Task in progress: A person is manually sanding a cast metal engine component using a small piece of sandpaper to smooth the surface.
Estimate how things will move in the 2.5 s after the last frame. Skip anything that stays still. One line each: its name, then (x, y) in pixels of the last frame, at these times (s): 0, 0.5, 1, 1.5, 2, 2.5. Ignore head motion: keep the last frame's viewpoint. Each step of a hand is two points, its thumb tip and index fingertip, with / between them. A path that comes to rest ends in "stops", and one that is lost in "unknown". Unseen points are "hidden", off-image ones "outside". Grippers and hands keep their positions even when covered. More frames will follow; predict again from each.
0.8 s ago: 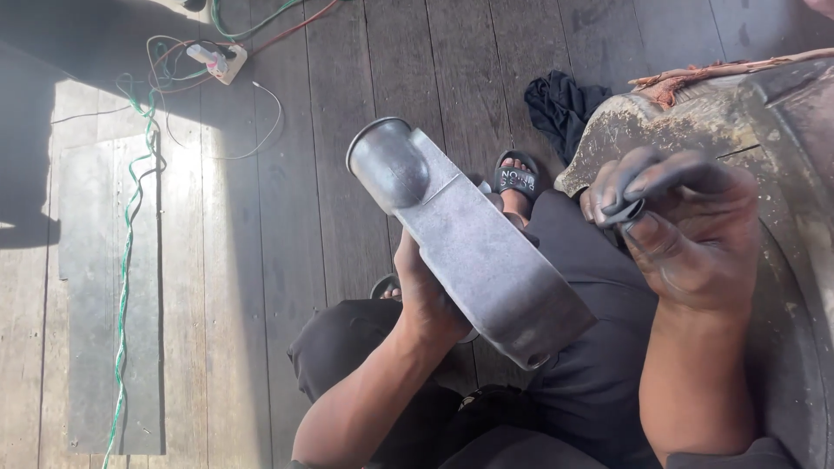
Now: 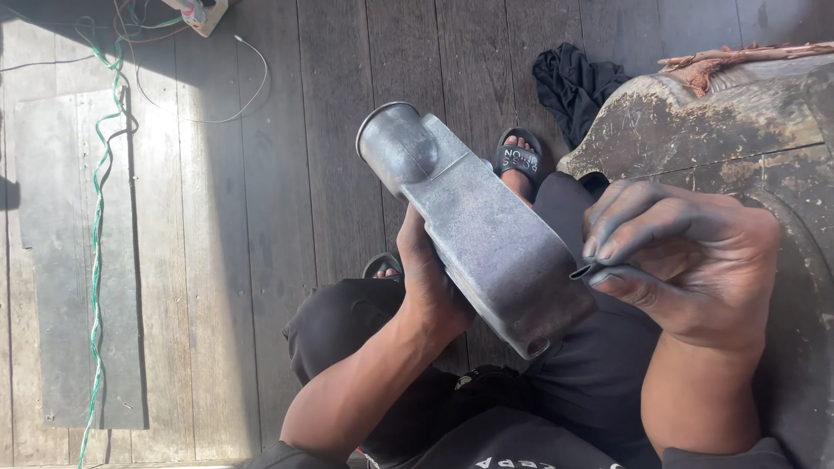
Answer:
cast metal engine cover: (477, 231) (454, 215) (424, 204) (418, 217) (409, 193) (437, 187)
small folded dark sandpaper: (586, 270) (563, 256) (533, 243) (530, 244) (528, 251) (486, 310)
left hand: (423, 204)/(453, 191) (415, 206)/(439, 190) (390, 199)/(410, 183) (399, 207)/(414, 188) (398, 203)/(410, 182) (394, 183)/(410, 176)
right hand: (594, 293)/(615, 259) (569, 269)/(561, 249) (540, 260)/(537, 261) (536, 256)/(554, 267) (530, 275)/(540, 255) (498, 324)/(499, 275)

